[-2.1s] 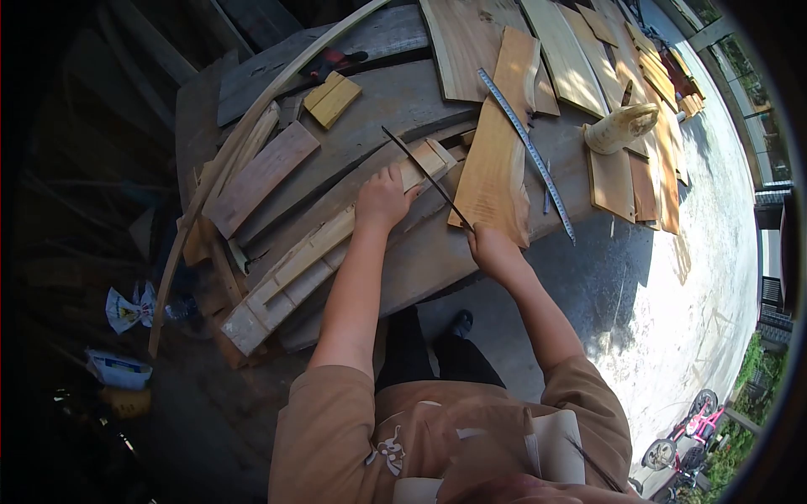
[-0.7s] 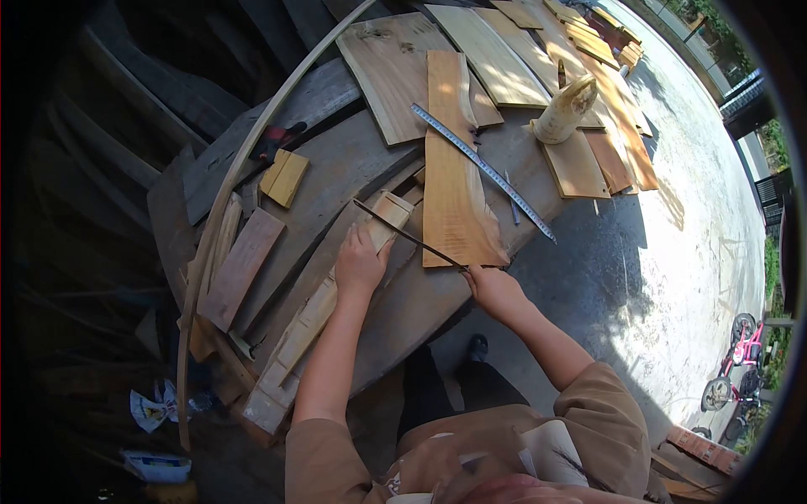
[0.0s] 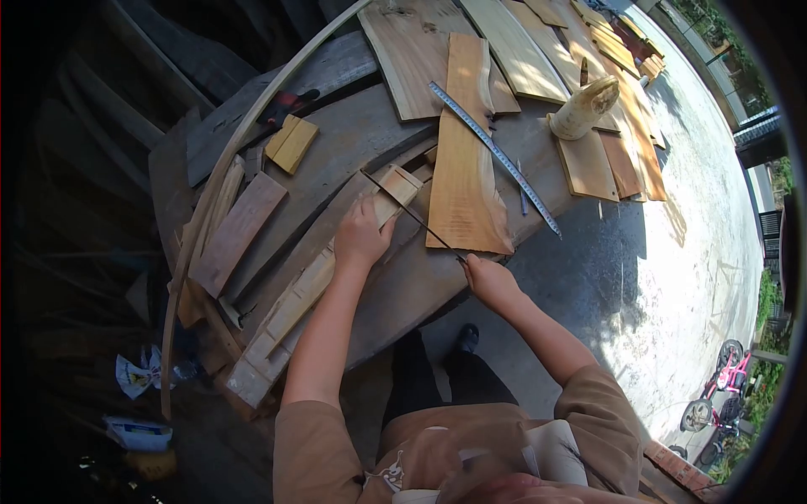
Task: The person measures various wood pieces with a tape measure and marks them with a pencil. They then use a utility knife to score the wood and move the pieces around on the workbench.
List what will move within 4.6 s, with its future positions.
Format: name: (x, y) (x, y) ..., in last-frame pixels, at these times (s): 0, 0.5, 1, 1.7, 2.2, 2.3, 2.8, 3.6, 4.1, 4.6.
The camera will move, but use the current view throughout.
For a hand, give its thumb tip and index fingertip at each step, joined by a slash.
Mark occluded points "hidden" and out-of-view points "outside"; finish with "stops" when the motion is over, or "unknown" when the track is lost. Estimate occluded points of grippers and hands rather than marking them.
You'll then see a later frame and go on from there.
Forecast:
long thin saw blade with wrapped handle: (420, 223) (419, 219) (421, 215) (426, 193) (408, 180) (395, 179) (366, 176) (371, 179) (411, 214) (408, 210)
right hand: (463, 267)/(474, 268) (465, 259)/(474, 263) (480, 252)/(478, 254) (459, 258)/(463, 260) (450, 239)/(455, 244) (438, 232)/(445, 236) (409, 214)/(418, 214) (424, 229)/(426, 225) (464, 265)/(469, 262) (457, 258)/(459, 255)

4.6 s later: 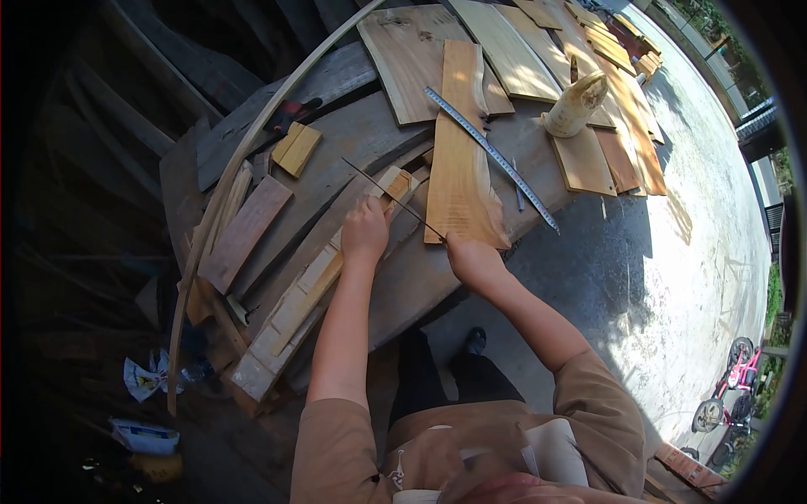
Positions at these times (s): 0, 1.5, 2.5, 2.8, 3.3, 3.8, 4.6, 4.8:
long thin saw blade with wrapped handle: (403, 205) (387, 193) (384, 190) (421, 221) (397, 200) (386, 192) (406, 210) (415, 215)
right hand: (451, 250)/(454, 247) (435, 236)/(442, 236) (430, 227)/(436, 228) (466, 265)/(473, 262) (442, 244)/(449, 243) (433, 230)/(440, 231) (451, 251)/(459, 251) (460, 257)/(469, 256)

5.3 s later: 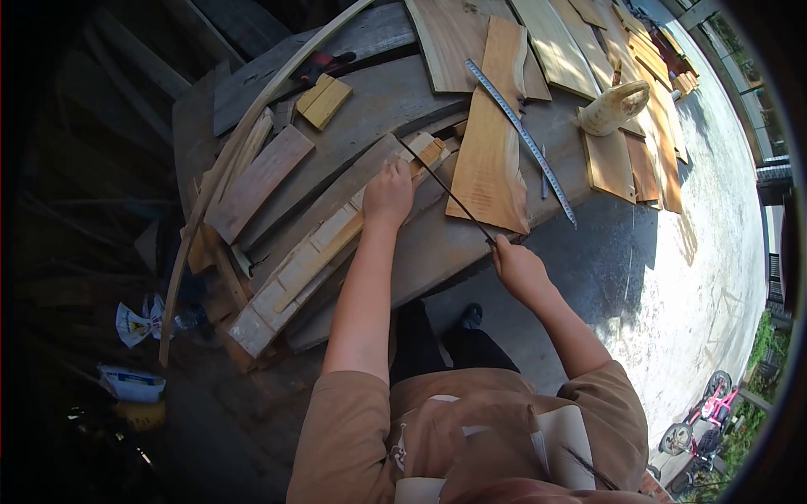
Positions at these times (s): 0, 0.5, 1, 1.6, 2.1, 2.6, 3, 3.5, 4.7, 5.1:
long thin saw blade with wrapped handle: (450, 194) (434, 176) (411, 151) (402, 143) (423, 162) (449, 197) (455, 193) (419, 160) (406, 147) (405, 146)
right hand: (492, 246)/(499, 247) (476, 225)/(482, 225) (452, 194)/(457, 196) (446, 188)/(452, 191) (467, 204)/(473, 206) (494, 252)/(503, 254) (497, 241)/(504, 244) (459, 205)/(463, 209) (446, 193)/(454, 197) (445, 187)/(454, 194)

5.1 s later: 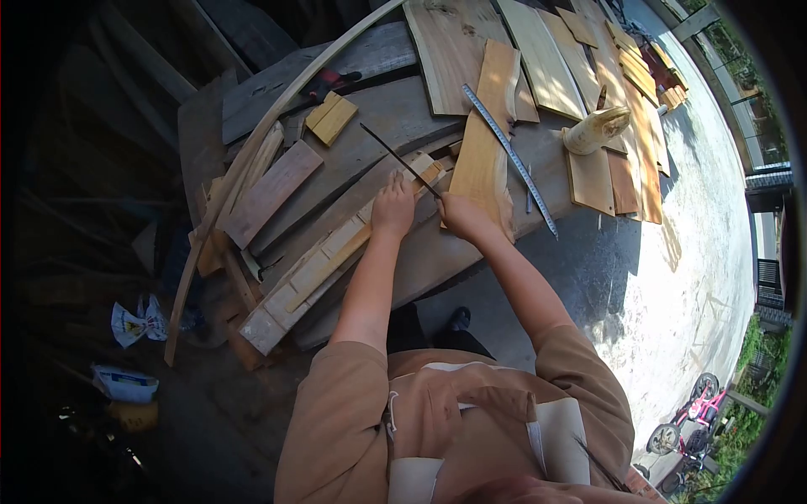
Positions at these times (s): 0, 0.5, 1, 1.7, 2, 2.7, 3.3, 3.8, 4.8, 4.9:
long thin saw blade with wrapped handle: (409, 168) (417, 176) (439, 199) (416, 174) (435, 197) (453, 218) (490, 233) (479, 197) (413, 158) (414, 160)
left hand: (418, 194)/(403, 181) (417, 194)/(402, 182) (417, 195)/(402, 183) (417, 193)/(401, 181) (418, 194)/(402, 182) (419, 192)/(402, 182) (418, 202)/(400, 179) (394, 203)/(392, 175) (426, 196)/(406, 170) (426, 196)/(406, 170)
right hand: (442, 205)/(449, 211) (450, 214)/(458, 220) (474, 238)/(481, 242) (448, 214)/(456, 220) (468, 239)/(474, 241) (485, 264)/(492, 266) (511, 280)/(516, 285) (496, 243)/(500, 247) (441, 196)/(448, 197) (445, 199)/(451, 201)

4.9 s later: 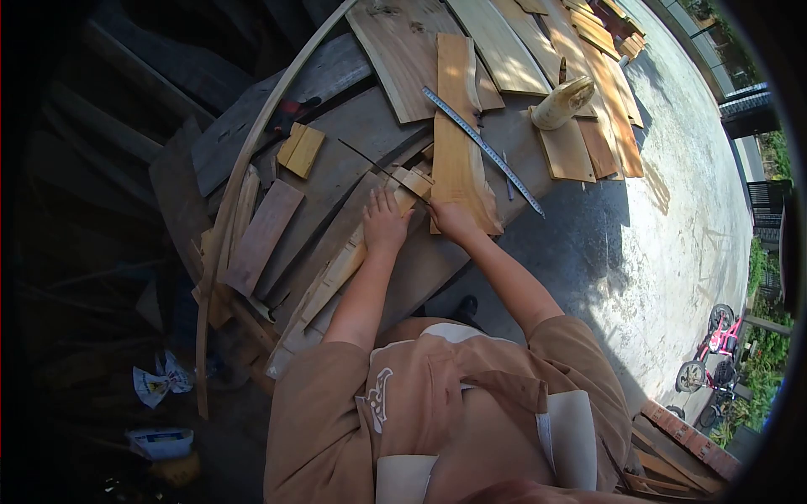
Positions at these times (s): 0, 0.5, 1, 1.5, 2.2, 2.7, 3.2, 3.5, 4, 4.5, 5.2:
long thin saw blade with wrapped handle: (391, 176) (435, 204) (411, 190) (403, 184) (473, 179) (460, 162) (443, 159) (442, 160) (439, 161) (438, 165) (442, 173)
small knife with pale handle: (258, 306) (258, 306) (258, 306) (258, 306) (258, 306) (258, 306) (258, 306) (258, 306) (250, 300) (247, 297) (266, 288)
left hand: (410, 209)/(385, 188) (409, 210)/(385, 191) (410, 208)/(385, 189) (410, 208)/(384, 190) (363, 415)/(404, 408) outside (391, 372)/(385, 371) (307, 356)/(309, 363) (260, 305)/(258, 313) (261, 308)/(258, 312) (279, 294)/(283, 290)
right hand: (429, 209)/(435, 208) (471, 240)/(476, 240) (450, 222)/(456, 222) (443, 218)/(450, 218) (490, 222)/(494, 224) (489, 200)/(489, 200) (477, 198)/(480, 197) (463, 199)/(473, 194) (464, 205)/(475, 182) (457, 213)/(466, 193) (348, 252)/(345, 232)

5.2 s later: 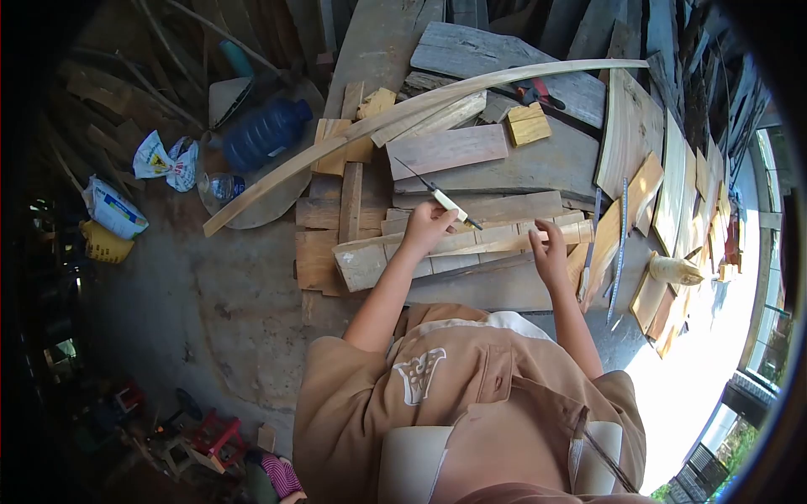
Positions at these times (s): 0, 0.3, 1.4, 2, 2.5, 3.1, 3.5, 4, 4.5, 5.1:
small knife with pale handle: (436, 193) (492, 220) (596, 271) (594, 252) (590, 260) (590, 275) (605, 298) (625, 298) (635, 286) (632, 284)
left hand: (454, 211)/(454, 209) (497, 246)/(496, 240) (573, 245)/(571, 216) (573, 245)/(573, 218) (573, 246)/(572, 217) (571, 247)/(572, 218) (574, 243)/(570, 215) (577, 245)/(573, 217) (638, 350)/(652, 337) (667, 485)/(662, 485)
right hand: (533, 236)/(541, 221) (490, 248)/(496, 227) (594, 277)/(594, 285) (590, 260)/(592, 270) (586, 270)/(588, 277) (584, 287)/(587, 293) (599, 304)/(597, 315) (620, 302)/(618, 310) (628, 297)/(633, 297) (631, 297)/(636, 295)

